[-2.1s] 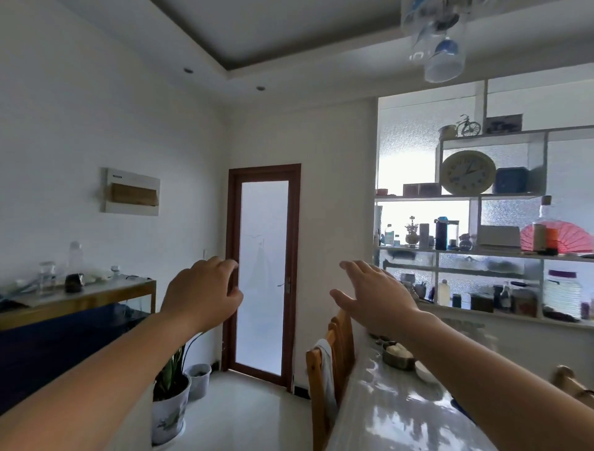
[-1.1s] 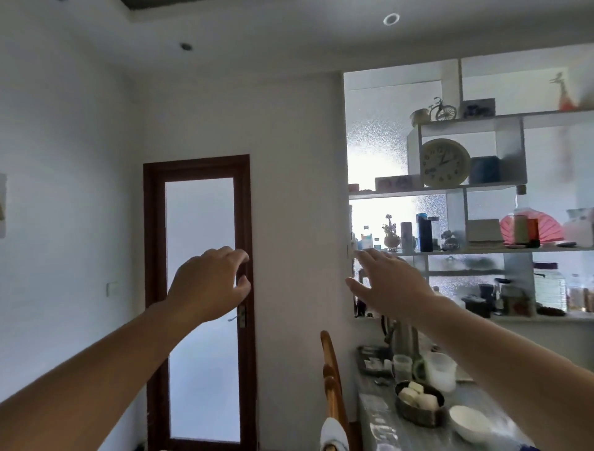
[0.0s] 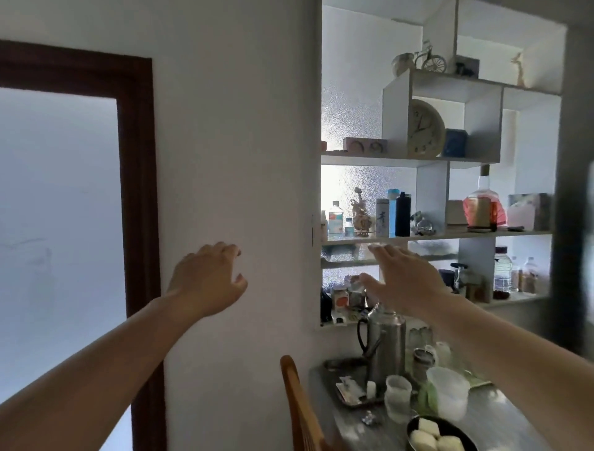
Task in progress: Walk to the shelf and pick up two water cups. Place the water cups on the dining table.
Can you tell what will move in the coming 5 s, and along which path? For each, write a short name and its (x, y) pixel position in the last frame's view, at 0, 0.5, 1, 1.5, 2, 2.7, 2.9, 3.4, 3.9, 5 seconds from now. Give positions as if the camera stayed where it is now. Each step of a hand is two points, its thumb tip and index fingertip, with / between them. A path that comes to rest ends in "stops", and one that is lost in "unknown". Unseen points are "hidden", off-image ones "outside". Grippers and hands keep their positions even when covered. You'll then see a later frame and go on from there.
white thermos cup with blue Chinese character: (382, 219) (382, 219) (382, 219) (382, 219) (382, 219) (382, 219) (382, 219) (382, 216) (382, 216) (399, 226)
black thermos cup with lid loop: (403, 217) (403, 217) (403, 217) (403, 217) (403, 217) (403, 217) (403, 217) (403, 217) (403, 216) (430, 222)
left hand: (245, 269)/(240, 244) (278, 244)/(276, 229) (311, 232)/(311, 223) (341, 234)/(341, 225) (358, 225)/(357, 217) (378, 225)/(370, 215) (382, 224)/(373, 212) (389, 220)/(375, 212) (389, 221)/(378, 216) (396, 236)/(394, 220)
right hand: (359, 272)/(368, 244) (348, 251)/(360, 236) (359, 235)/(367, 225) (368, 235)/(378, 225) (373, 230)/(384, 221) (390, 229)/(402, 223) (393, 226)/(407, 223) (397, 220)/(410, 219) (393, 222)/(403, 220) (415, 231)/(428, 226)

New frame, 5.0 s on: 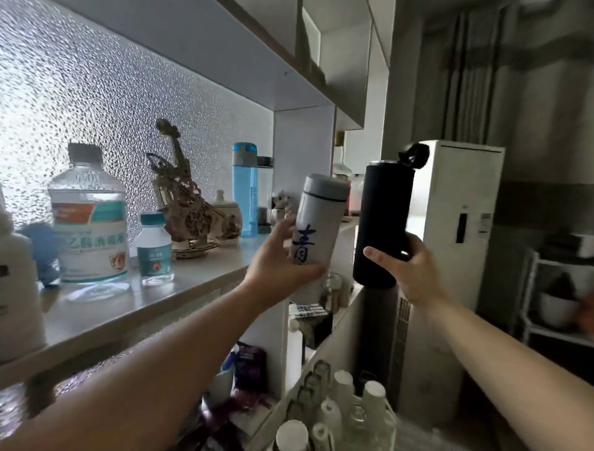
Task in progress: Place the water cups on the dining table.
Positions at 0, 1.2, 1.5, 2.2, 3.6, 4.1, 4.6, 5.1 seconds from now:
white thermos cup with blue Chinese character: (316, 237) outside hidden hidden outside outside outside outside
black thermos cup with lid loop: (382, 224) hidden hidden hidden outside outside outside outside
left hand: (321, 270)/(306, 222) outside unknown

